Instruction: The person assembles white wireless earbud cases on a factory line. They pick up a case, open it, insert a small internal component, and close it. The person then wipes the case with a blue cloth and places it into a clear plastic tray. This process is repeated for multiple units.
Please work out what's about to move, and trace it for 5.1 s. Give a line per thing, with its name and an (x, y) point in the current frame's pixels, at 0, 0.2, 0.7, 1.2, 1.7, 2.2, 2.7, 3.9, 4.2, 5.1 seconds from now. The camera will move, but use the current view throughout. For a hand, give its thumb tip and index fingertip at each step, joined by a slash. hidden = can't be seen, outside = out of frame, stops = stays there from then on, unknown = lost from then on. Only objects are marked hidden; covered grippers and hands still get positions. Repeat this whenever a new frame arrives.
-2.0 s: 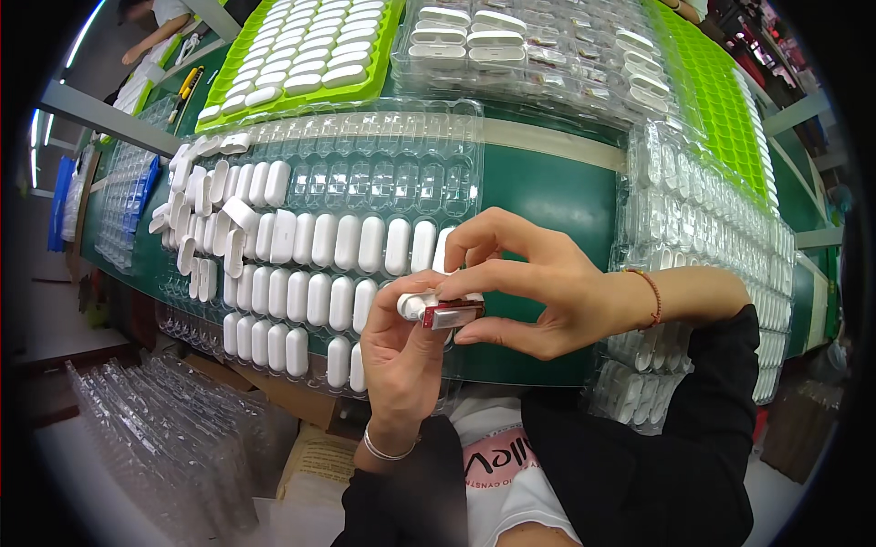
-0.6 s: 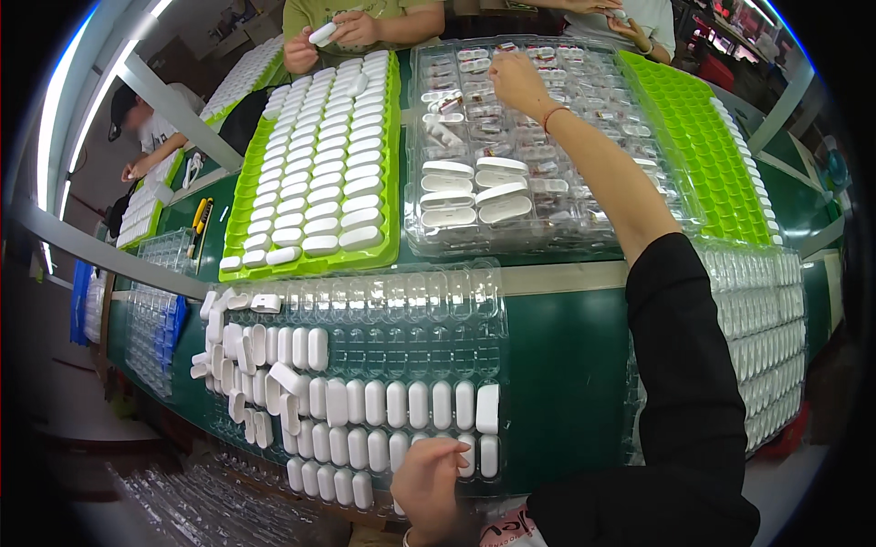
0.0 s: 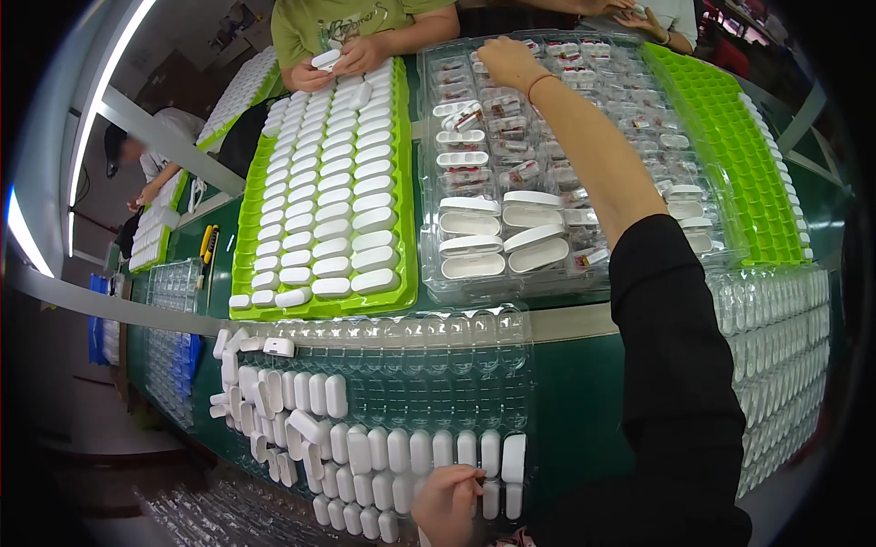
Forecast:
white insert with battery and red circuit board: (482, 64) (481, 64) (472, 120) (551, 508) (552, 532) (551, 532) (545, 535) (630, 238) (646, 103) hidden
left hand: (465, 480)/(470, 470) (465, 481)/(471, 471) (479, 504)/(488, 498) (543, 524)/(516, 496) (538, 525)/(527, 523) (548, 529)/(531, 516) (533, 535)/(526, 516) unknown
right hand: (492, 72)/(484, 61) (489, 65)/(485, 58) (497, 110)/(476, 120) (568, 497)/(546, 487) (578, 518)/(558, 518) (575, 514)/(561, 525) (565, 532)/(552, 526) (653, 231)/(644, 204) (640, 94)/(637, 94) (576, 51)/(568, 47)

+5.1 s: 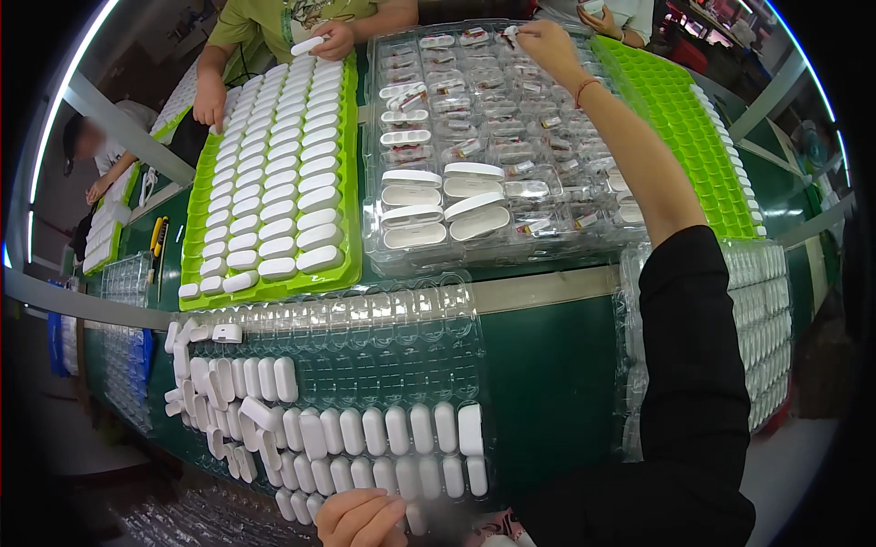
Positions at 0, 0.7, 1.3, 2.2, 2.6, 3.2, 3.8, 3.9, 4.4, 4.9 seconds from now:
white insert with battery and red circuit board: (516, 34) (468, 489) (475, 454) hidden hidden hidden hidden hidden hidden hidden
white earbud case body: hidden hidden hidden (290, 429) (269, 353) (414, 458) (458, 474) (470, 477) (520, 470) (523, 466)
white earbud case lid: hidden hidden hidden hidden hidden hidden (768, 240) (757, 240) (566, 438) (550, 455)
left hand: (378, 508)/(401, 505) (474, 499)/(437, 484) (458, 489)/(432, 484) (289, 425)/(282, 414) (274, 357)/(258, 348) (416, 471)/(411, 455) (463, 481)/(447, 470) (476, 484)/(448, 468) (520, 487)/(496, 448) (522, 479)/(501, 444)
right hand: (520, 40)/(513, 36) (485, 475)/(461, 475) (504, 449)/(470, 437) (629, 384)/(618, 380) (767, 310)/(740, 308) (765, 268)/(765, 263) (762, 240)/(765, 236) (754, 239)/(751, 236) (573, 441)/(562, 433) (562, 455)/(553, 459)

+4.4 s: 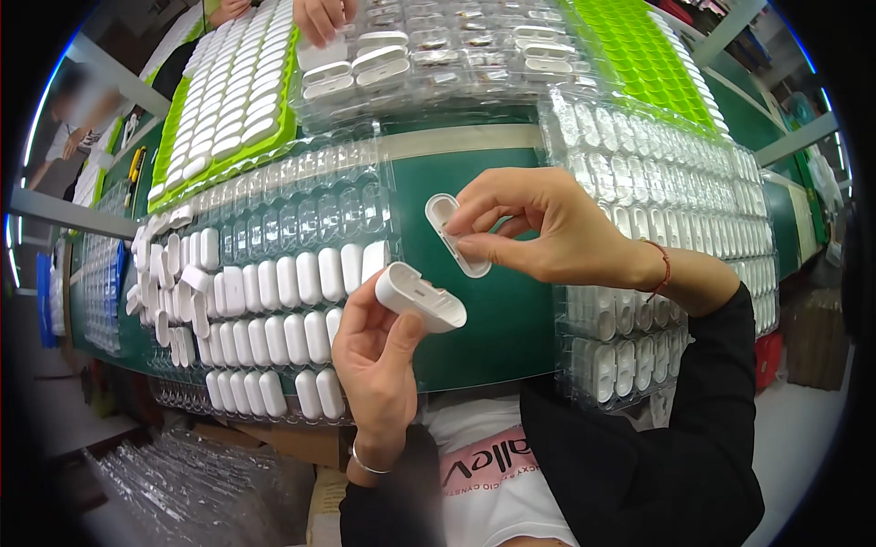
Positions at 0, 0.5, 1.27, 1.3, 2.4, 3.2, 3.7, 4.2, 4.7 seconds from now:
white earbud case body: (420, 299) (423, 296) (424, 298) (424, 298) (521, 64) (556, 13) stops
white earbud case lid: (457, 235) (442, 261) (436, 265) (437, 265) (523, 42) (556, 3) stops
white earbud case body: (196, 279) (196, 279) (196, 279) (196, 279) (196, 279) (189, 267) (197, 273) (222, 241) (239, 307)
white earbud case lid: hidden hidden hidden hidden hidden hidden hidden (727, 147) (649, 117)
left hand: (415, 314)/(392, 269) (417, 305)/(397, 265) (433, 313)/(398, 283) (435, 312)/(399, 284) (409, 328)/(408, 307) (199, 283)/(195, 275) (186, 285)/(181, 261) (199, 251)/(175, 251) (204, 255)/(199, 242)
right hand: (472, 248)/(453, 232) (468, 280)/(448, 269) (472, 290)/(467, 281) (473, 290)/(468, 281) (544, 75)/(535, 65) (589, 52)/(586, 48) (732, 193)/(730, 189) (729, 154)/(730, 154) (655, 106)/(648, 113)

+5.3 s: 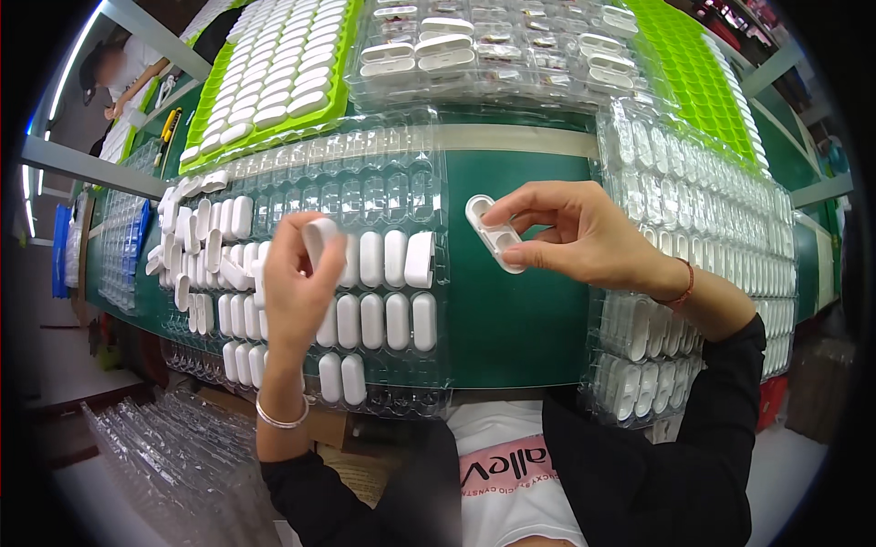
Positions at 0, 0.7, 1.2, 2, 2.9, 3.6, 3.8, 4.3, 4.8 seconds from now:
white earbud case body: (323, 246) (443, 335) (449, 331) (409, 315) (457, 313) (463, 308) (468, 310) (474, 307) (473, 319)
white earbud case lid: (495, 234) (487, 276) (490, 272) (487, 270) (487, 277) (488, 274) (484, 275) (484, 273) (479, 285)
left hand: (335, 237)/(328, 228) (476, 321)/(453, 280) (481, 317)/(462, 278) (364, 311)/(404, 266) (452, 327)/(436, 286) (455, 323)/(437, 286) (463, 326)/(444, 289) (473, 327)/(450, 293) (470, 337)/(445, 308)
right hand: (511, 255)/(489, 223) (500, 303)/(482, 271) (502, 296)/(483, 263) (499, 295)/(483, 268) (498, 306)/(483, 273) (500, 293)/(491, 278) (501, 297)/(493, 285) (509, 300)/(498, 285) (500, 303)/(490, 291)

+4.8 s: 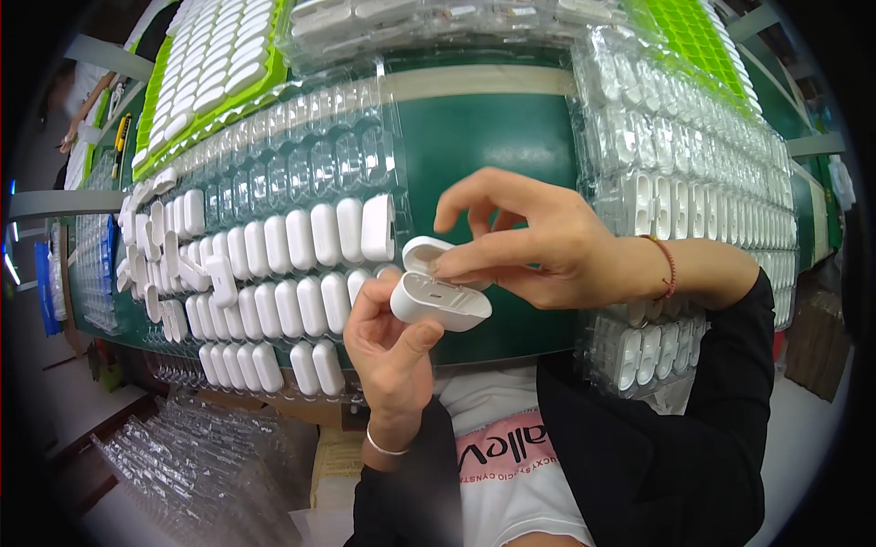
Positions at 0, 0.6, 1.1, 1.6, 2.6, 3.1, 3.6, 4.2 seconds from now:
white earbud case body: (439, 302) outside outside outside hidden hidden hidden hidden
white earbud case lid: (441, 260) outside outside outside hidden hidden hidden hidden
white earbud case body: hidden hidden hidden (180, 227) (272, 262) (404, 298) (423, 276) (428, 278)
white earbud case lid: hidden hidden hidden hidden (774, 148) (489, 197) (466, 231) (469, 236)
left hand: (442, 319)/(410, 287) (412, 320)/(398, 292) (375, 333)/(367, 319) (183, 226)/(174, 219) (279, 276)/(249, 231) (410, 319)/(373, 268) (433, 291)/(391, 252) (434, 292)/(398, 251)
right hand: (474, 275)/(457, 264) outside outside (539, 91)/(528, 80) (768, 147)/(768, 151) (510, 233)/(479, 192) (486, 263)/(461, 233) (487, 265)/(463, 241)

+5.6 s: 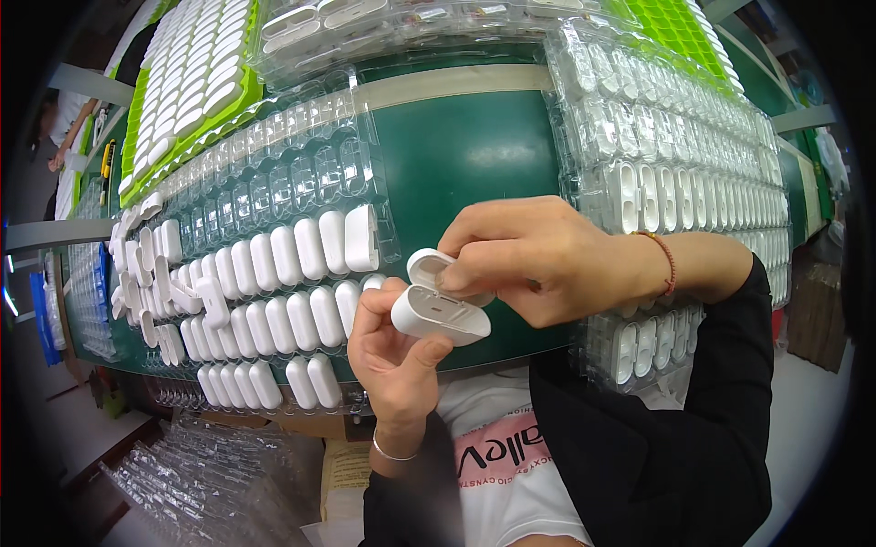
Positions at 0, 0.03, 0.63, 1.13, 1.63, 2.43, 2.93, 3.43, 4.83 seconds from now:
white earbud case body: (439, 316) (435, 312) (429, 102) outside outside outside hidden hidden hidden
white earbud case lid: (443, 273) (438, 271) (424, 60) outside outside outside hidden hidden hidden
white earbud case body: hidden hidden hidden hidden (159, 281) (300, 290) (404, 295) (427, 292) (418, 307)
white earbud case lid: hidden hidden hidden hidden hidden (753, 118) (584, 128) (441, 250) (435, 251)
left hand: (449, 333)/(408, 294) (445, 332)/(405, 294) (408, 313)/(382, 282) (379, 324)/(360, 301) (156, 286)/(146, 284) (298, 303)/(262, 283) (395, 309)/(359, 263) (424, 312)/(383, 265) (418, 320)/(372, 280)
right hand: (474, 288)/(455, 284) (471, 290)/(451, 285) (476, 118)/(455, 97) outside (624, 49)/(617, 38) (752, 123)/(754, 121) (612, 139)/(586, 124) (462, 265)/(442, 255) (459, 278)/(440, 256)

